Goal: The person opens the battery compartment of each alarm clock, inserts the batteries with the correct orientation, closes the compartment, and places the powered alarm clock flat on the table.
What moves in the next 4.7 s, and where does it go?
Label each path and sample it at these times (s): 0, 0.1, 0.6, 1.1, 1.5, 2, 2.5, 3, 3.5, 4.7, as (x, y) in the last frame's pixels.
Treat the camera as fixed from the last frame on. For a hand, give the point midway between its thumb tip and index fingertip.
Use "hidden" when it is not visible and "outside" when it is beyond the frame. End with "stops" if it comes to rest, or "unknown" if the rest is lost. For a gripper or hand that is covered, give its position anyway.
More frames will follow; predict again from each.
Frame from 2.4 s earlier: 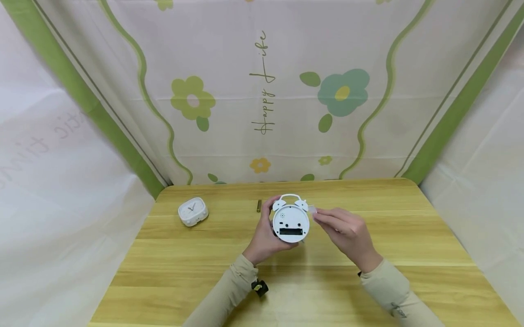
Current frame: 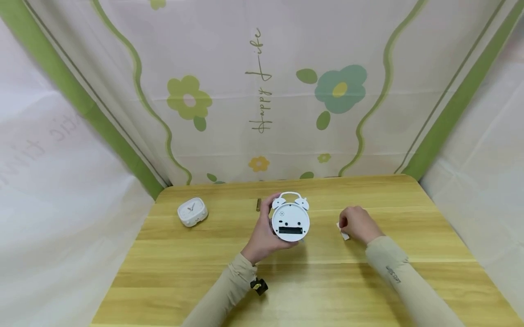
blue twin-bell alarm clock with white back: (291, 221) (291, 221) (292, 221) (293, 220) (293, 222) (295, 223) (300, 216) (301, 216) (303, 217) (304, 220)
left hand: (289, 220) (289, 220) (291, 219) (291, 219) (293, 220) (294, 221) (278, 210) (262, 203) (261, 209) (268, 203)
right hand: (344, 231) (344, 231) (345, 231) (319, 211) (305, 211) (301, 216) (306, 210) (308, 210) (309, 210) (311, 215)

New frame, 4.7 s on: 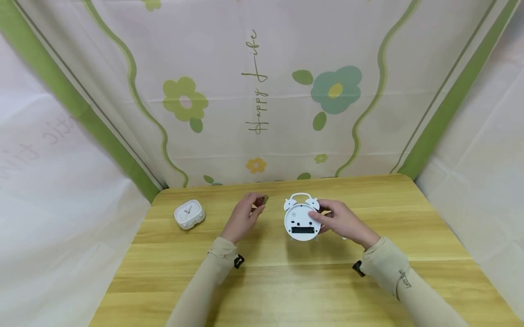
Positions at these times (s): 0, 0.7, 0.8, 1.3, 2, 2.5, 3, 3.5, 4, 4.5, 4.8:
gold AA battery: (264, 201) (269, 210) (270, 211) (273, 213) (274, 216) (278, 220) (284, 226) (289, 226) (285, 216) (282, 213) (282, 218)
left hand: (266, 204) (274, 215) (275, 216) (278, 218) (277, 219) (282, 224) (285, 230) (292, 229) (288, 218) (284, 217) (280, 223)

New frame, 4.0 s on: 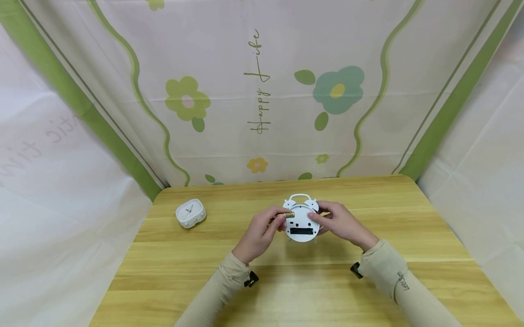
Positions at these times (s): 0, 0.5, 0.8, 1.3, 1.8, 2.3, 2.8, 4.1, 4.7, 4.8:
gold AA battery: (287, 215) (283, 212) (283, 217) (281, 218) (287, 219) (296, 231) hidden (305, 230) stops
left hand: (289, 218) (286, 216) (281, 223) (285, 219) (293, 223) (304, 233) (305, 234) (304, 238) (301, 234) (300, 233)

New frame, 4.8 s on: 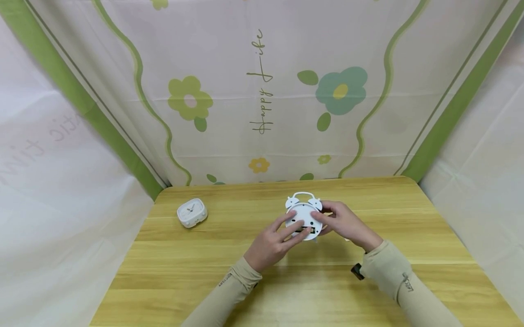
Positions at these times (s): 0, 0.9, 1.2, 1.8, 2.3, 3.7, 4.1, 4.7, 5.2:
white battery compartment cover: (347, 240) (347, 240) (347, 240) (347, 240) (347, 240) (335, 220) (330, 209) (314, 225) (302, 235)
gold AA battery: (305, 230) (304, 231) (305, 231) (301, 234) (300, 234) (298, 233) stops
left hand: (302, 234) (302, 236) (304, 239) (296, 225) stops
right hand: (310, 215) (308, 216) (308, 215) (306, 218) (313, 212) (341, 224) (333, 214) (319, 231) (309, 239)

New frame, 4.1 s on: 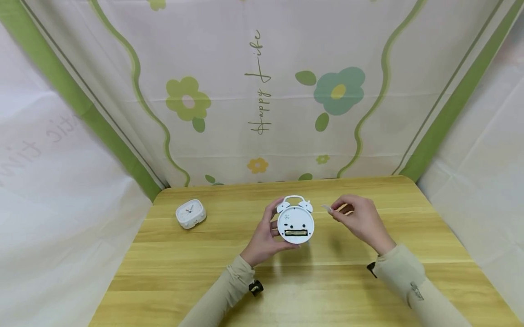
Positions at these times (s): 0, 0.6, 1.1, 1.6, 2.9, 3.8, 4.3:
white battery compartment cover: (328, 209) (313, 225) (301, 235) (295, 234) stops
right hand: (332, 214) (318, 231) (308, 239) (304, 239) (302, 242) stops

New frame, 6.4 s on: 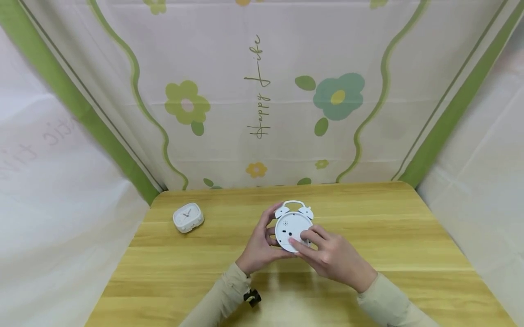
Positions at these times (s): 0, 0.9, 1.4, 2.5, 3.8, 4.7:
blue twin-bell alarm clock with white back: (294, 231) (292, 230) (291, 229) (294, 228) (293, 223) (290, 208)
left hand: (289, 230) (290, 227) (292, 230) (294, 231) (290, 226) (287, 211)
right hand: (293, 251) (287, 229) (294, 221) (301, 216) (301, 227) (298, 210)

